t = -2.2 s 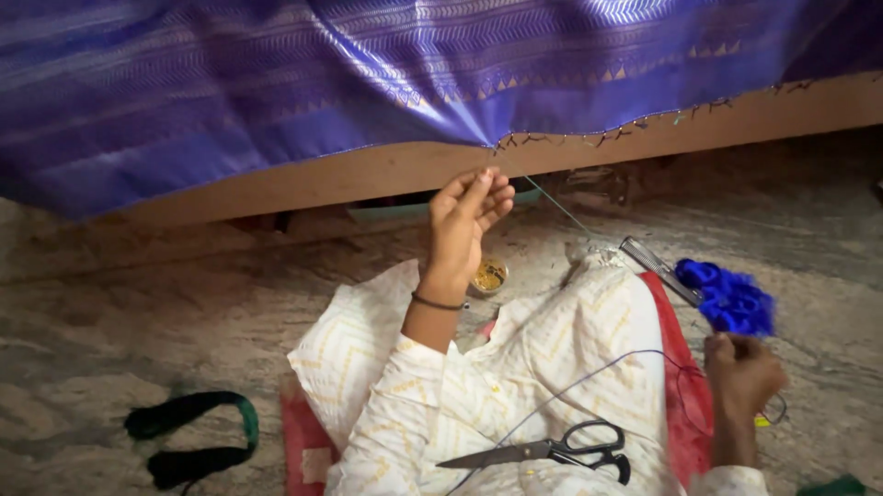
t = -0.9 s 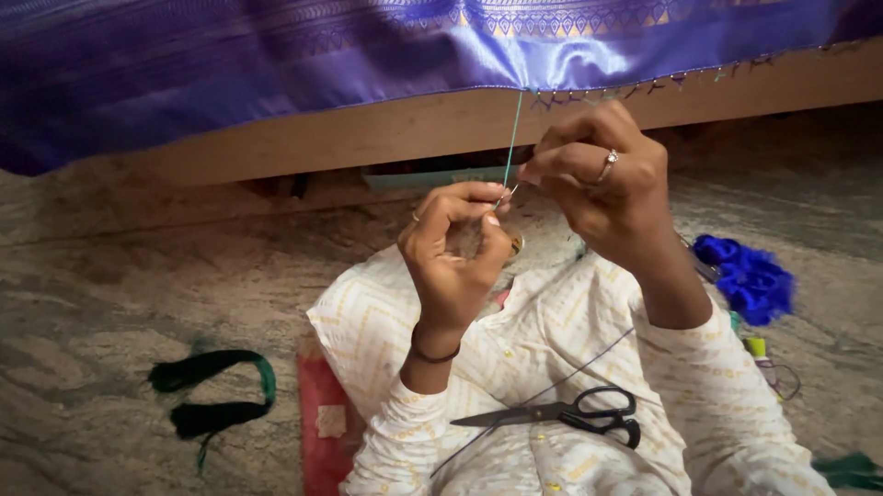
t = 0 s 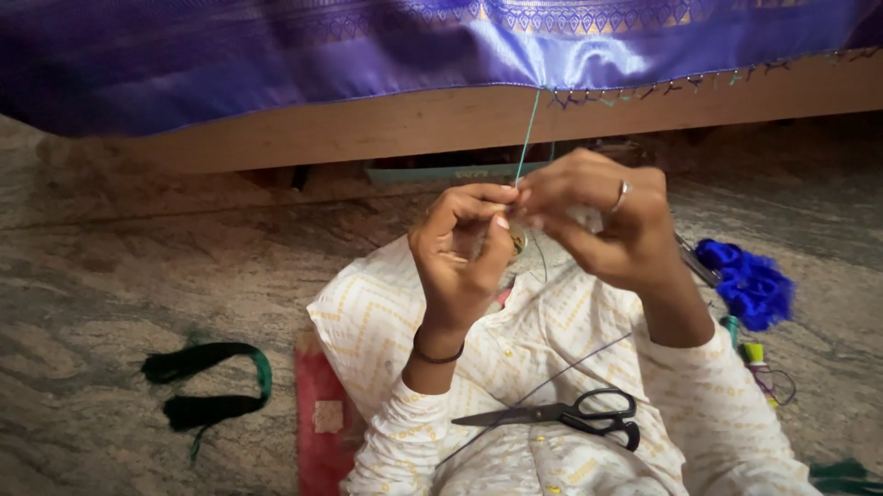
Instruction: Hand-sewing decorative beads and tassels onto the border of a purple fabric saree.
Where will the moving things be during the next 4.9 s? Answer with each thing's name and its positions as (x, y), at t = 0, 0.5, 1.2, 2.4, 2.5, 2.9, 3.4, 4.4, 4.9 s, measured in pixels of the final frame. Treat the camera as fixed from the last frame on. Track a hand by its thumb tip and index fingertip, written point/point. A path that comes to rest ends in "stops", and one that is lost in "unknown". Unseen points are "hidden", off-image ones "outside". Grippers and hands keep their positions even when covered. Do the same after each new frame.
needle with green thread: (517, 193) (518, 188) (508, 203) (513, 134) (518, 136) (513, 132) (502, 132) (525, 118) (533, 129)
purple silk saree: (441, 41) (441, 41) (441, 41) (441, 41) (441, 41) (441, 41) (441, 41) (453, 0) (441, 3)
left hand: (501, 217)/(497, 213) (489, 197)/(493, 192) (483, 209)/(485, 201) (505, 140)/(507, 142) (504, 145)/(508, 146) (501, 141)/(504, 144) (487, 137)/(487, 133) (520, 97)/(517, 130) (532, 127)/(534, 115)
right hand: (532, 213)/(529, 201) (540, 365)/(543, 366) (520, 229)/(511, 210) (549, 171)/(538, 158) (545, 137)/(534, 129) (566, 155)/(564, 152) (519, 136)/(513, 131) (533, 162)/(530, 145) (553, 111)/(552, 104)

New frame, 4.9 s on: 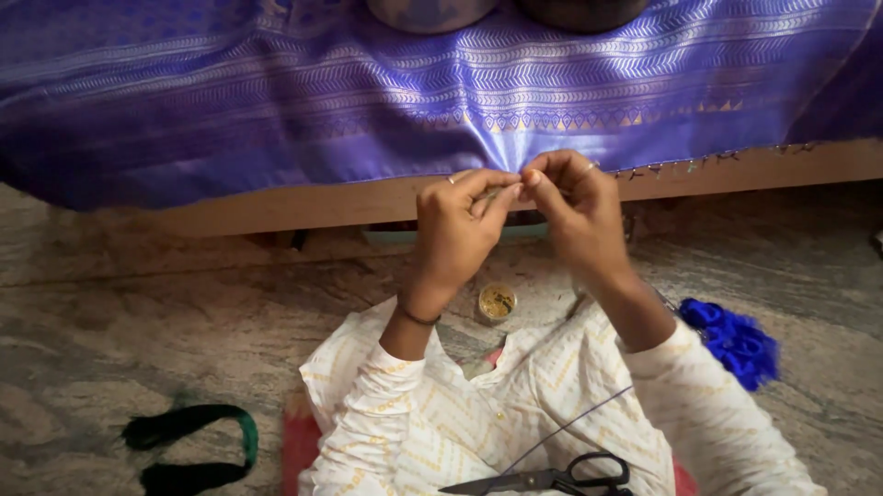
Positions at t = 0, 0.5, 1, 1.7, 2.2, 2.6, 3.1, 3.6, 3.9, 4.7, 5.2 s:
needle with green thread: (516, 189) (518, 187) (505, 206) (509, 199) (510, 192) (514, 184) (514, 188) (514, 185) (509, 190) (491, 205) (491, 222)
left hand: (514, 187)/(515, 177) (508, 183)/(514, 185) (491, 206)/(488, 206) (500, 197)/(497, 189) (498, 194)/(500, 200) (504, 175)/(506, 195) (513, 187)/(517, 177) (509, 180)/(511, 175) (501, 184)/(503, 178) (471, 214)/(469, 223) (474, 215)/(462, 198)
right hand: (533, 175)/(531, 169) (527, 185)/(530, 177) (521, 208)/(521, 199) (531, 196)/(525, 197) (526, 196)/(522, 197) (528, 231)/(517, 205) (534, 176)/(532, 177) (526, 192)/(527, 181) (519, 192)/(519, 179) (514, 192)/(508, 199) (523, 278)/(526, 271)

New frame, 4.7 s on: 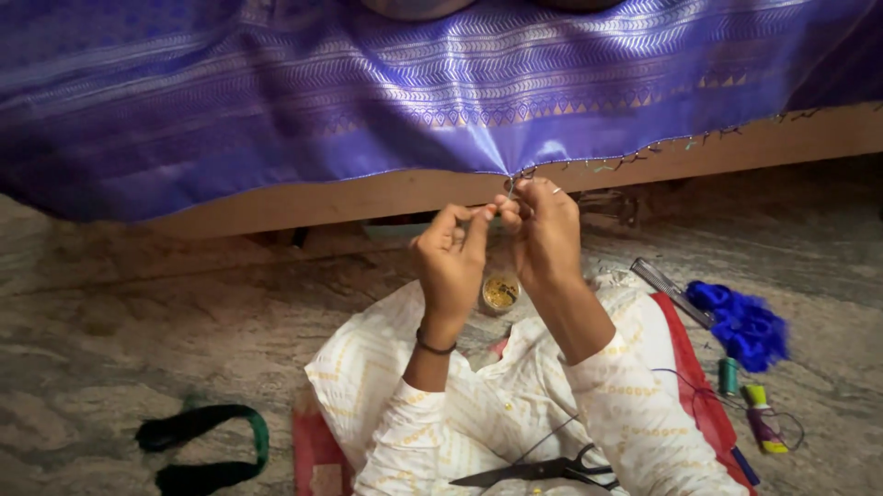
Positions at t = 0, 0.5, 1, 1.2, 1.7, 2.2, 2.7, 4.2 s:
black-handled scissors: (549, 470) (549, 470) (560, 470) (649, 475) (678, 270) (650, 250) (663, 270) (584, 465)
needle with green thread: (505, 198) (505, 216) (506, 233) (518, 232) (515, 252) (513, 248) (501, 235) (476, 281)
purple silk saree: (441, 85) (441, 85) (473, 99) (469, 108) (458, 92) stops
left hand: (485, 209)/(483, 219) (488, 209)/(474, 192) (506, 190)/(505, 184) (507, 188)/(506, 184) (504, 202)/(509, 197) (504, 201)/(510, 201) (504, 200)/(501, 196) (446, 208)/(448, 210)
right hand: (527, 183)/(522, 190) (539, 272)/(542, 264) (607, 481)/(603, 475) (697, 493)/(676, 481) (704, 334)/(725, 307) (660, 308)/(691, 283) (671, 315)/(692, 300) (601, 324)/(592, 326)

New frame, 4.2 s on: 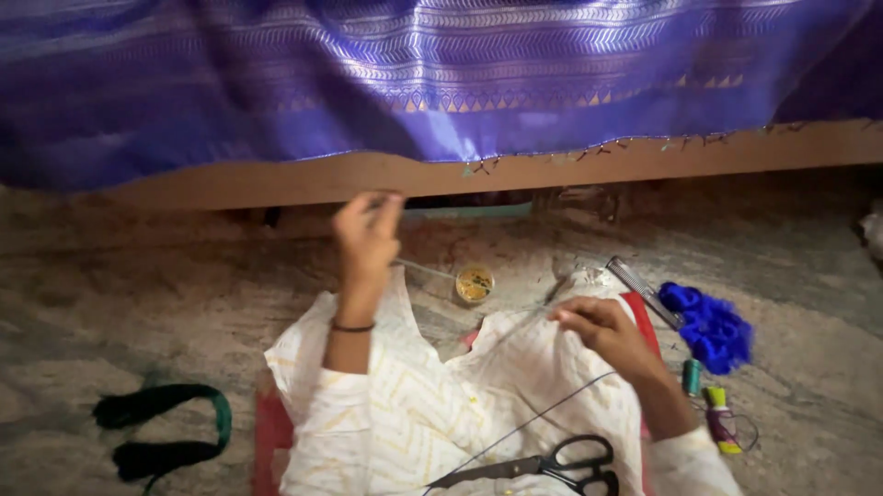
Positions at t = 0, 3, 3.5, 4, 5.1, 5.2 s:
needle with green thread: (430, 271) hidden hidden (520, 315) (478, 354) (489, 352)
left hand: (401, 196)/(405, 198) (415, 296)/(407, 292) (440, 310)/(434, 309) (468, 312)/(451, 314) (340, 270)/(339, 269) (333, 271)/(329, 271)

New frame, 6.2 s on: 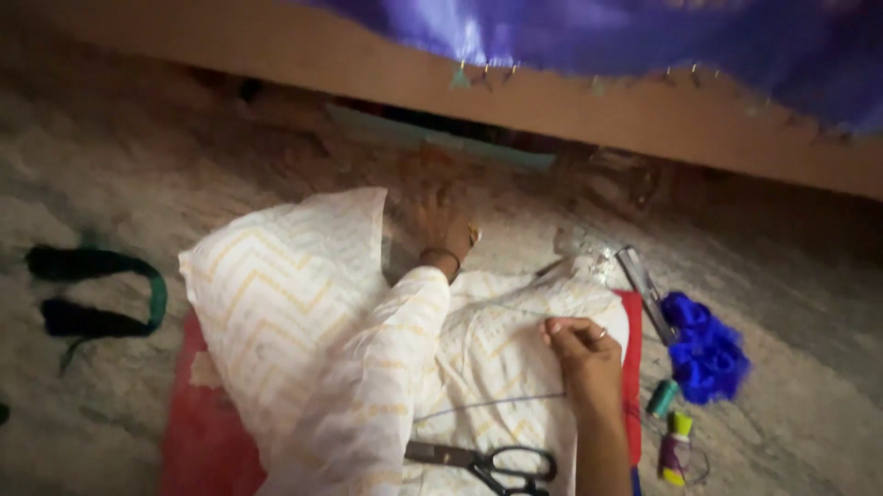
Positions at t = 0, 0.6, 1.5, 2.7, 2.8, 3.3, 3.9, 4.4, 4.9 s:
needle with green thread: (517, 316) (512, 312) (460, 211) (458, 214) (458, 214) (455, 216) (459, 217) (470, 212) (504, 184)
left hand: (471, 224)/(461, 194) (458, 236)/(457, 223) (434, 193)/(465, 193) (434, 201)/(461, 206) (435, 201)/(462, 206) (432, 202)/(459, 210) (436, 201)/(462, 209) (457, 203)/(475, 206) (444, 197)/(449, 193)
right hand: (562, 327)/(560, 325) (553, 315)/(550, 310) (469, 234)/(476, 226) (466, 237)/(470, 228) (466, 238)/(468, 228) (468, 240)/(468, 229) (468, 239)/(472, 230) (472, 226)/(477, 217) (555, 177)/(555, 174)

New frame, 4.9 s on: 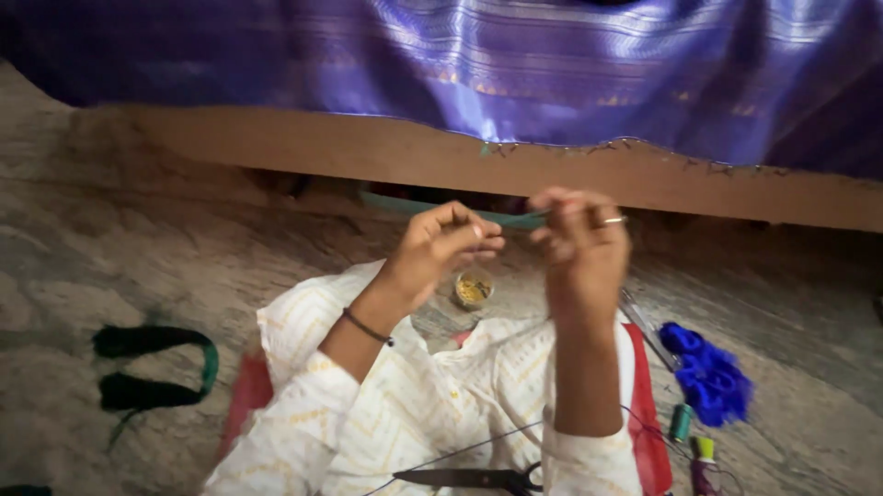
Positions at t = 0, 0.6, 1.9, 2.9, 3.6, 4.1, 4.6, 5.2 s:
needle with green thread: (527, 216) (537, 216) (487, 164) (479, 153) (542, 237) (582, 252) (590, 255) (478, 232)
purple silk saree: (462, 66) (462, 66) (446, 76) (444, 78) (487, 89) (498, 93) (503, 99) (534, 125)
left hand: (481, 231)/(483, 229) (484, 165)/(483, 165) (476, 149)/(477, 161) (480, 154)/(485, 159) (484, 187)/(496, 183) (493, 163)/(503, 158) (490, 166)/(497, 163) (465, 248)/(457, 250)
right hand: (566, 207)/(566, 205) (602, 201)/(600, 202) (492, 175)/(496, 164) (490, 153)/(496, 151) (587, 324)/(583, 322) (685, 365)/(685, 364) (720, 388)/(717, 388) (548, 234)/(543, 233)

